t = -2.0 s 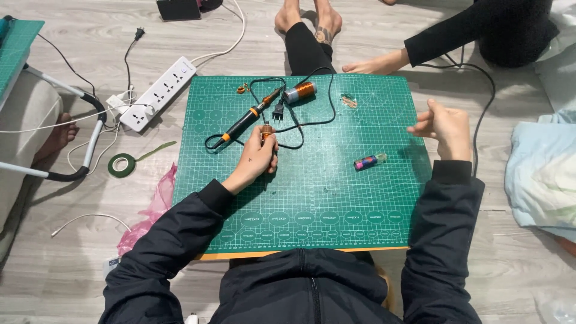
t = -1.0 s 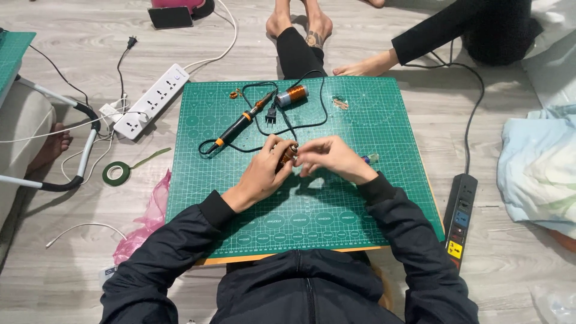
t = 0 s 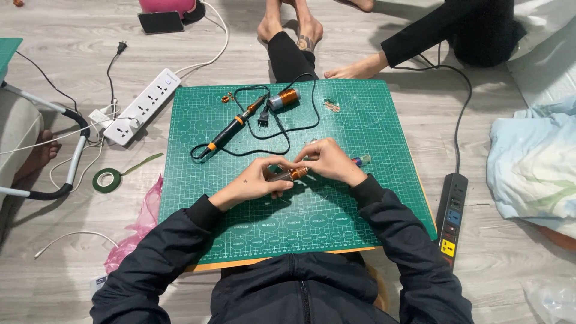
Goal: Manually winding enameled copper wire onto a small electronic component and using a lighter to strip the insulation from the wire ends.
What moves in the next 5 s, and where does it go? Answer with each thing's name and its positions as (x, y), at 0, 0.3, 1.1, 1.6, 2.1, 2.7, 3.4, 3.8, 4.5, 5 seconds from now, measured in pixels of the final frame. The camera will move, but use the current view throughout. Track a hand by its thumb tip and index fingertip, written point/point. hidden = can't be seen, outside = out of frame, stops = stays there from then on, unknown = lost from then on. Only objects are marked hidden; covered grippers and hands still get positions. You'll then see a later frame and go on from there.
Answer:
brown cylindrical component wound with copper wire: (287, 176) (288, 179) (270, 150) (287, 179) (272, 150) (286, 174) (280, 155) (290, 182) (283, 160) (283, 175)
left hand: (291, 185)/(298, 168) (289, 187)/(286, 157) (274, 156)/(271, 138) (285, 186)/(287, 157) (273, 153)/(273, 142) (285, 181)/(287, 154) (281, 159)/(282, 147) (289, 190)/(290, 157) (284, 166)/(286, 153) (287, 182)/(289, 168)
right hand: (298, 169)/(295, 165) (294, 162)/(295, 161) (292, 154)/(282, 153) (291, 162)/(292, 160) (292, 156)/(282, 156) (292, 163)/(292, 163) (299, 160)/(292, 157) (294, 162)/(295, 162) (297, 159)/(293, 158) (292, 164)/(290, 164)

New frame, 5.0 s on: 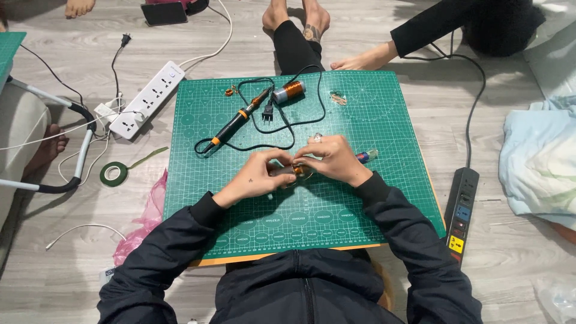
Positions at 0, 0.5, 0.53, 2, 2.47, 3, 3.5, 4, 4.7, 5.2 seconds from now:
brown cylindrical component wound with copper wire: (288, 171) (280, 149) (281, 150) (297, 178) (276, 147) (290, 166) (294, 174) (274, 143) (290, 166) (294, 175)
left hand: (291, 178)/(295, 164) (286, 153)/(283, 139) (287, 155)/(285, 141) (297, 187)/(299, 150) (281, 152)/(280, 140) (291, 171)/(294, 149) (294, 182)/(297, 167) (278, 146)/(276, 135) (293, 177)/(292, 146) (295, 186)/(297, 153)
right hand: (297, 160)/(295, 160) (301, 157)/(296, 154) (302, 156)/(297, 154) (300, 159)/(300, 156) (300, 152)/(297, 152) (301, 154)/(297, 154) (300, 153)/(303, 152) (297, 154)/(297, 154) (304, 153)/(301, 150) (299, 155)/(300, 154)

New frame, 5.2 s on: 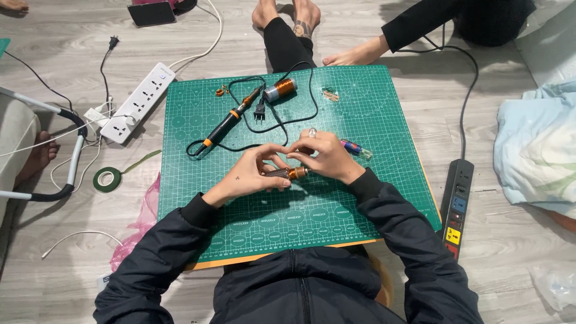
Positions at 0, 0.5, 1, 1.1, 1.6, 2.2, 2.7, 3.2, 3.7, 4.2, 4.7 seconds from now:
brown cylindrical component wound with copper wire: (285, 174) (283, 174) (272, 166) (271, 163) (264, 147) (274, 151) (269, 147) (259, 145) (256, 148) (245, 144) (244, 145)
left hand: (287, 185)/(288, 152) (284, 184)/(288, 163) (280, 170)/(281, 157) (277, 167)/(279, 155) (270, 151)/(269, 140) (276, 154)/(276, 141) (268, 144)/(274, 139) (257, 139)/(265, 135) (259, 140)/(268, 138) (243, 131)/(248, 125) (239, 130)/(243, 122)
right hand: (289, 153)/(290, 153) (288, 156)/(298, 155) (287, 156)/(294, 155) (289, 154)/(295, 155) (287, 157)/(281, 155) (288, 150)/(286, 148) (288, 152)/(286, 151) (291, 142)/(297, 155) (305, 130)/(307, 137) (288, 160)/(291, 157) (297, 145)/(289, 134)

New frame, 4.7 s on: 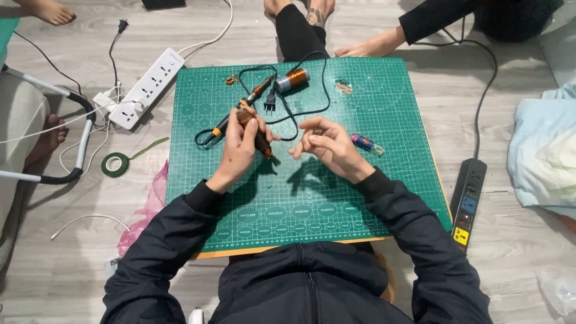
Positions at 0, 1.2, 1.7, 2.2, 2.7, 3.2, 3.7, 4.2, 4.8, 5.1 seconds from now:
brown cylindrical component wound with copper wire: (256, 135) (219, 121) (215, 117) (193, 114) (162, 105) (164, 144) (154, 135) (167, 146) (280, 141) (282, 139)
left hand: (252, 120)/(256, 112) (202, 104)/(200, 101) (199, 93)/(198, 88) (180, 86)/(181, 82) (150, 89)/(148, 88) (174, 122)/(178, 119) (163, 116)/(169, 110) (177, 133)/(185, 131) (288, 141)/(291, 134) (291, 142)/(292, 124)
right hand: (311, 137)/(303, 126) (350, 118)/(346, 124) (452, 134)/(436, 139) (515, 156)/(495, 147) (451, 151)/(465, 172) (479, 130)/(483, 146) (524, 103)/(519, 134) (543, 104)/(532, 136) (386, 117)/(386, 114) (303, 153)/(301, 140)

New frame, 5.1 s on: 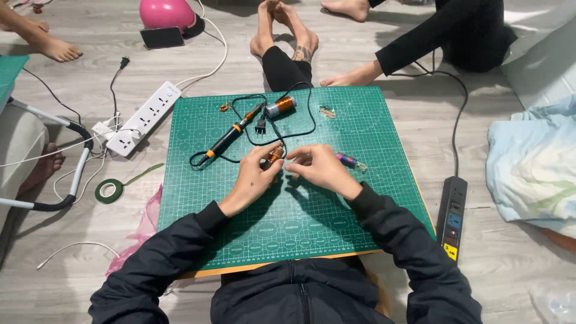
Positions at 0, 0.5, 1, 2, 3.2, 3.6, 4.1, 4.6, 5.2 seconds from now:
brown cylindrical component wound with copper wire: (271, 158) (265, 156) (266, 157) (287, 178) (289, 172) (278, 165) (291, 172) (274, 157) (292, 179)
left hand: (279, 160)/(279, 144) (273, 155)/(266, 148) (275, 157)/(267, 147) (290, 190)/(294, 170) (293, 180)/(293, 161) (287, 170)/(284, 158) (292, 177)/(294, 165) (281, 163)/(277, 151) (293, 186)/(290, 151)
right hand: (290, 170)/(288, 158) (286, 168)/(286, 166) (287, 163)/(285, 162) (295, 163)/(295, 160) (299, 159)/(297, 157) (289, 159)/(290, 160) (298, 157)/(299, 155) (292, 156)/(293, 158) (297, 150)/(302, 151)

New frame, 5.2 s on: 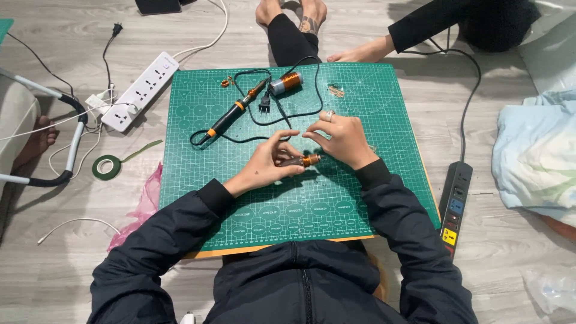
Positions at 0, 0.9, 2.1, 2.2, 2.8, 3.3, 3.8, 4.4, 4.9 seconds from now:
brown cylindrical component wound with copper wire: (299, 162) (295, 150) (300, 158) (301, 160) (288, 148) (297, 156) (294, 158) (281, 136) (300, 164)
left hand: (300, 169)/(298, 132) (298, 157)/(297, 141) (301, 166)/(302, 139) (301, 168)/(303, 138) (293, 152)/(293, 141) (299, 161)/(300, 148) (301, 163)/(301, 144) (283, 139)/(282, 128) (300, 172)/(299, 137)
right hand: (305, 131)/(310, 132) (317, 141)/(305, 137) (311, 142)/(315, 141) (311, 141)/(314, 139) (307, 141)/(312, 143) (312, 146)/(314, 144) (302, 140)/(319, 140) (301, 141)/(304, 145) (308, 137)/(318, 139)

